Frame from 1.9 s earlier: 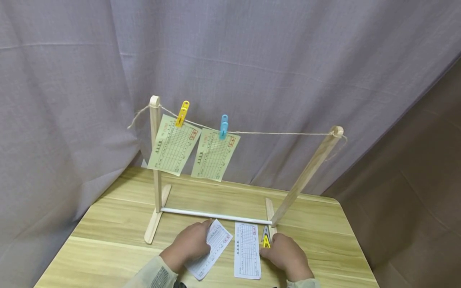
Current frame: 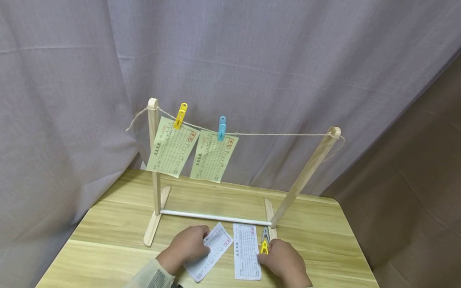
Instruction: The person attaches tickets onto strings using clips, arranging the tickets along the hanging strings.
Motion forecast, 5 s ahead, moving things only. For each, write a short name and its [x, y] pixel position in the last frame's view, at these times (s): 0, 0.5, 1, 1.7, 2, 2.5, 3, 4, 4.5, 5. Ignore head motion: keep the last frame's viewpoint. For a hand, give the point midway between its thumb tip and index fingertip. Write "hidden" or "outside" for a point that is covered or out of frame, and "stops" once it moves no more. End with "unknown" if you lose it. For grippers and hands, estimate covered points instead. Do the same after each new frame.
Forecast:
white paper ticket: [210, 252] [210, 251] [210, 249] [212, 248] [214, 244] [220, 233] [229, 223] [239, 200] [247, 189] [252, 180]
yellow plastic clip: [264, 248] [265, 248] [259, 239] [256, 235] [259, 232] [264, 221] [270, 209] [276, 182] [281, 166] [279, 151]
left hand: [216, 246] [216, 244] [217, 242] [219, 241] [223, 238] [227, 228] [234, 221] [243, 198] [251, 188] [256, 179]
right hand: [271, 256] [276, 256] [272, 242] [268, 236] [270, 228] [276, 219] [281, 207] [288, 180] [294, 164] [291, 148]

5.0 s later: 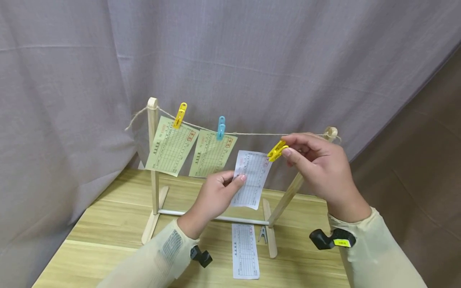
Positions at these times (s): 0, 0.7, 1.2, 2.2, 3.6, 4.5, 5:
white paper ticket: [250, 179] [251, 168] [253, 169] [254, 167] stops
yellow plastic clip: [277, 150] [269, 128] [267, 122] [262, 130] [258, 134] stops
left hand: [254, 178] [255, 168] [258, 167] [259, 165] [256, 170] [245, 187] [242, 187]
right hand: [289, 147] [282, 124] [278, 116] [272, 124] [275, 130] [281, 190] [271, 213]

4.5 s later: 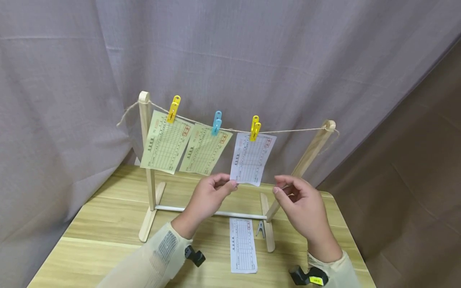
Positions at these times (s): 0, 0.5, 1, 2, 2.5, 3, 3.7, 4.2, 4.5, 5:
white paper ticket: [243, 246] [243, 246] [243, 246] [243, 245] [236, 249] [234, 252] [234, 247] [234, 228] [237, 227] [244, 219]
gray plastic clip: [260, 229] [260, 229] [260, 229] [260, 227] [258, 231] [257, 231] [257, 227] [257, 226] [260, 222] [269, 212]
left hand: [244, 182] [242, 183] [238, 190] [242, 230] [240, 232] [240, 233] [240, 228] [237, 216] [239, 215] [245, 211]
right hand: [281, 183] [272, 208] [272, 218] [268, 230] [266, 233] [266, 235] [267, 227] [266, 220] [269, 218] [280, 209]

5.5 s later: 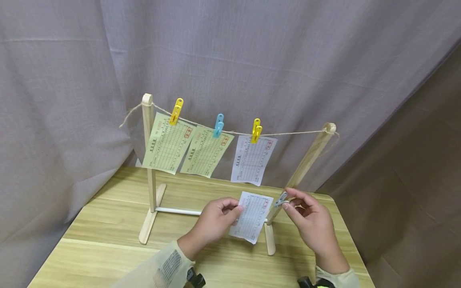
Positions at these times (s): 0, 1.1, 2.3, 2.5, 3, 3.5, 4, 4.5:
white paper ticket: [251, 217] [273, 194] [291, 171] [291, 169] stops
gray plastic clip: [282, 199] [296, 159] [306, 125] [305, 125] [308, 125] [306, 128] [302, 129] [301, 129]
left hand: [251, 208] [271, 184] [287, 160] stops
right hand: [292, 196] [311, 159] [318, 117] [317, 117] [319, 116] [317, 119] [313, 122] [314, 124]

